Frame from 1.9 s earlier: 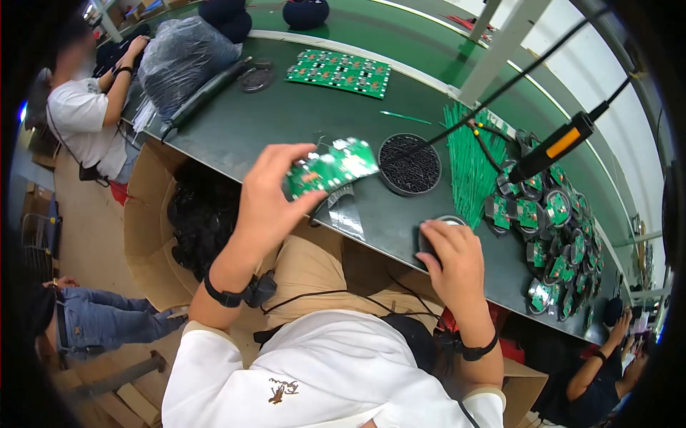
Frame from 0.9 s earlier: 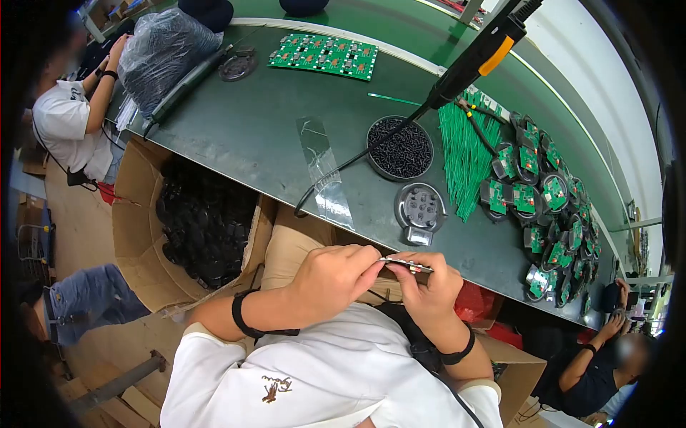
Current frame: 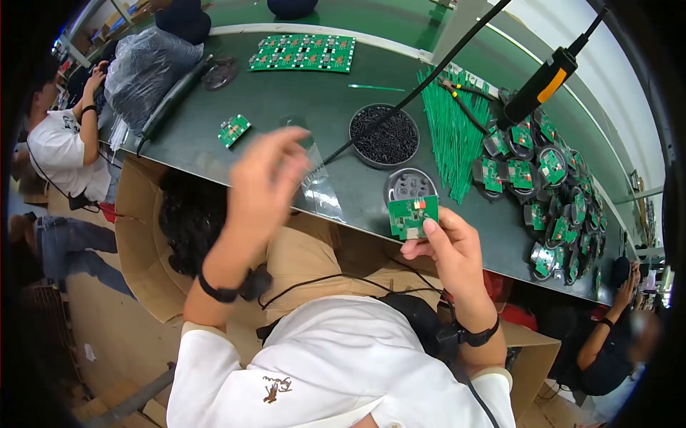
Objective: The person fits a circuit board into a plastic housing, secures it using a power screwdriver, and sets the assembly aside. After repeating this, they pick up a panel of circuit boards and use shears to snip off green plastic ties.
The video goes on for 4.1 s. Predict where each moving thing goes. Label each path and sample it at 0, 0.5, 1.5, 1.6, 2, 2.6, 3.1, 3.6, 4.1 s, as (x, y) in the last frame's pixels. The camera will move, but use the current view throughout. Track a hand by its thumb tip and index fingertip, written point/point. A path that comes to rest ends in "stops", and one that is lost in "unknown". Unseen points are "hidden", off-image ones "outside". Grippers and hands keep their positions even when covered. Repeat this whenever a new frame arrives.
small green circuit board: (413, 217) (411, 235) (414, 214) (414, 213) (415, 214) (419, 198) (419, 198) hidden hidden
round black plastic housing: (412, 193) (412, 193) (410, 211) (410, 211) (412, 211) (422, 211) stops
left hand: (298, 160)/(299, 132) (401, 233)/(408, 216) (396, 257)/(406, 212) (396, 256)/(408, 211) (394, 250)/(406, 211) (412, 222)/(411, 197) (410, 221)/(410, 195) stops
right hand: (419, 227)/(412, 213) (425, 238)/(424, 210) (428, 222)/(430, 201) (427, 222)/(428, 201) (429, 233)/(417, 213) (425, 217)/(428, 199) stops

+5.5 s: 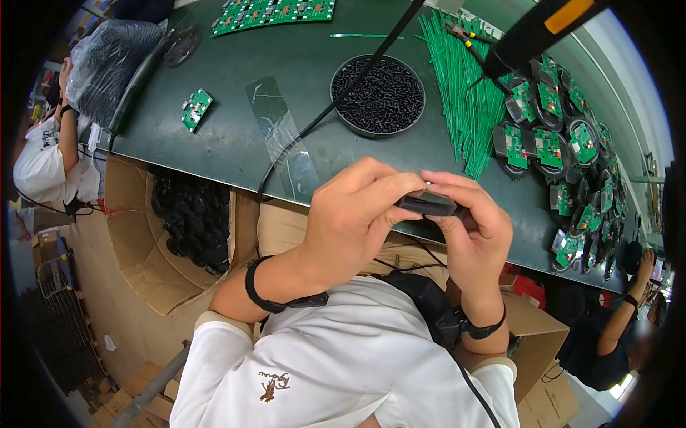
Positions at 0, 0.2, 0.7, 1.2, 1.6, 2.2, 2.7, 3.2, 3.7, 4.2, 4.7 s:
round black plastic housing: (429, 203) (428, 205) (415, 199) stops
black and orange power screwdriver: (544, 27) (544, 27) (544, 27) (544, 27) (544, 27) (544, 27) (544, 27) (544, 27) (544, 27) outside (550, 50)
left hand: (416, 209)/(414, 182) (416, 210)/(412, 183) (396, 238)/(409, 212) (405, 255)/(410, 216) (405, 262)/(412, 216) (405, 261)/(410, 216) (414, 243)/(413, 205) (372, 110)/(375, 106) (375, 107)/(377, 95) (393, 121)/(396, 111) (387, 169)/(393, 156)
right hand: (430, 208)/(432, 186) (431, 205)/(435, 189) (432, 242)/(426, 207) (437, 207)/(450, 187) (435, 211)/(453, 188) (436, 209)/(435, 181) (448, 203)/(451, 173) (559, 75)/(561, 28) unknown

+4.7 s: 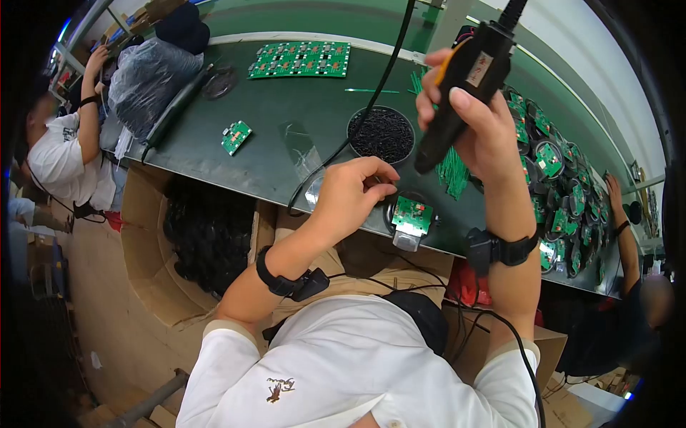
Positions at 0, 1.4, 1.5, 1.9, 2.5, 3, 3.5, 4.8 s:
small green circuit board: (412, 217) (416, 217) (416, 217) (415, 218) (415, 219) (413, 216) (457, 211) hidden
round black plastic housing: (409, 217) (412, 214) (413, 216) (413, 216) (413, 217) (413, 219) (455, 224) hidden
black and orange power screwdriver: (466, 94) (492, 155) (484, 155) (476, 154) (468, 158) (500, 109) (493, 46) (493, 46)
left hand: (388, 187)/(392, 178) (407, 253)/(407, 212) (406, 256)/(407, 215) (406, 255)/(407, 216) (406, 256)/(407, 215) (394, 237)/(408, 212) (435, 237)/(443, 207) (428, 336)/(470, 319)
right hand: (454, 86)/(434, 63) (459, 133)/(457, 118) (450, 135)/(450, 121) (443, 136)/(445, 122) (432, 142)/(442, 140) (468, 96)/(475, 79) (470, 232)/(476, 211) (601, 273)/(601, 276)

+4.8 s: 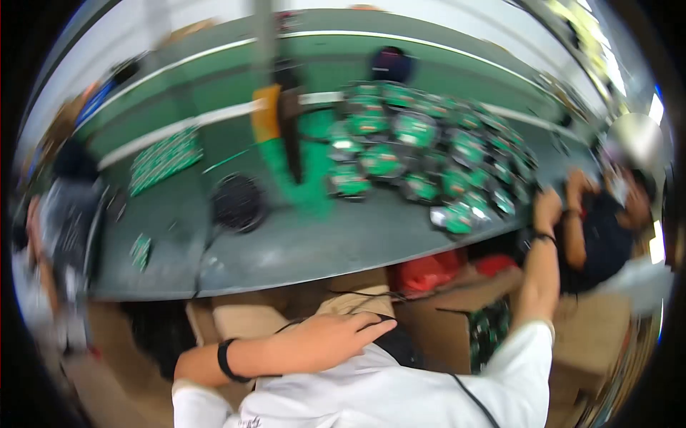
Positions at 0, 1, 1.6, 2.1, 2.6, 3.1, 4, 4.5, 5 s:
small green circuit board: (140, 251) (242, 267) (313, 235) (308, 252) (328, 242) (275, 245) hidden hidden (271, 250)
round black plastic housing: (116, 205) (116, 205) (123, 221) (131, 237) (275, 251) (264, 250) (272, 254) (274, 263) (273, 265)
left hand: (358, 354)/(390, 323) (217, 286)/(196, 258) (116, 202)/(119, 193) (117, 228)/(117, 221) (266, 277)/(259, 249) (271, 286)/(248, 244) (263, 269)/(256, 250) (259, 270)/(254, 247) (261, 271)/(257, 254)
right hand: (543, 192)/(545, 194) (245, 277)/(237, 248) (319, 239)/(313, 214) (320, 276)/(304, 253) (334, 248)/(331, 235) (277, 239)/(268, 228) (282, 257)/(271, 244) (288, 264)/(268, 251) (285, 262)/(267, 251)

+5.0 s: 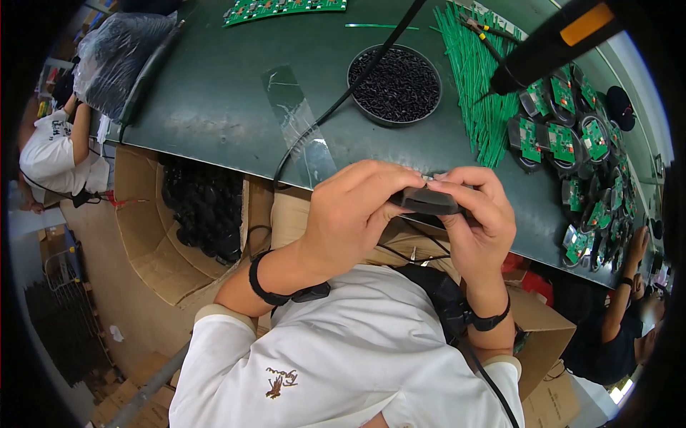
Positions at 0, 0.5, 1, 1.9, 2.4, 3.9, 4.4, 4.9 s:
small green circuit board: (431, 178) (435, 184) (422, 189) (432, 188) stops
round black plastic housing: (428, 200) (434, 203) (424, 185) (433, 180) (431, 183) (428, 191) stops
black and orange power screwdriver: (557, 41) (557, 41) (557, 41) (557, 41) (557, 41) (613, 131) (596, 149) (581, 145)
left hand: (405, 200)/(418, 176) (421, 214)/(419, 184) (404, 239)/(416, 199) (421, 247)/(424, 197) (418, 233)/(428, 190) (413, 175)/(417, 165) (413, 178)/(419, 162) (420, 207)/(417, 163)
right hand: (439, 202)/(434, 181) (438, 201)/(444, 189) (443, 223)/(437, 204) (444, 197)/(447, 170) (472, 176)/(481, 147) (572, 106)/(547, 44) (549, 94)/(534, 52) (520, 91)/(518, 58)

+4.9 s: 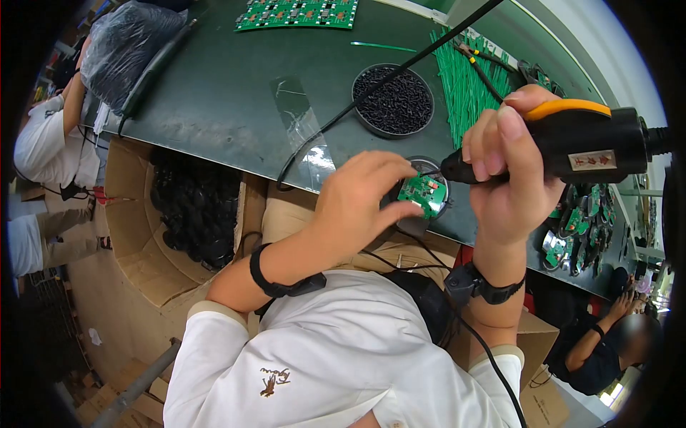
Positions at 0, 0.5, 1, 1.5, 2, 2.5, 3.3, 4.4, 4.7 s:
small green circuit board: (423, 197) (425, 197) (427, 196) (426, 193) (487, 216) hidden hidden hidden hidden
round black plastic housing: (420, 195) (421, 195) (423, 194) (425, 194) (477, 226) (612, 235) hidden hidden hidden
black and orange power screwdriver: (549, 146) (536, 146) (528, 142) (559, 100) (566, 25) stops
large green circuit board panel: (297, 12) (297, 12) (297, 12) (297, 12) (297, 12) (297, 12) (297, 12) (228, 35) (310, 166)
black and yellow shears: (479, 62) (479, 62) (479, 62) (479, 62) (479, 62) (479, 62) (479, 62) (496, 54) (581, 75)
left hand: (414, 209)/(413, 170) (415, 242)/(416, 193) (414, 242)/(416, 194) (399, 221)/(417, 188) (463, 234)/(478, 207) (444, 211)/(457, 200) (432, 202)/(431, 194) (174, 6)/(197, 2) (261, 144)/(288, 98)
right hand: (504, 109)/(504, 85) (482, 113)/(488, 91) (455, 117)/(471, 117) (518, 86)/(531, 57) (487, 244)/(503, 225) (604, 256)/(609, 260) (614, 251)/(616, 249) (500, 63)/(508, 69) (599, 104)/(583, 91)

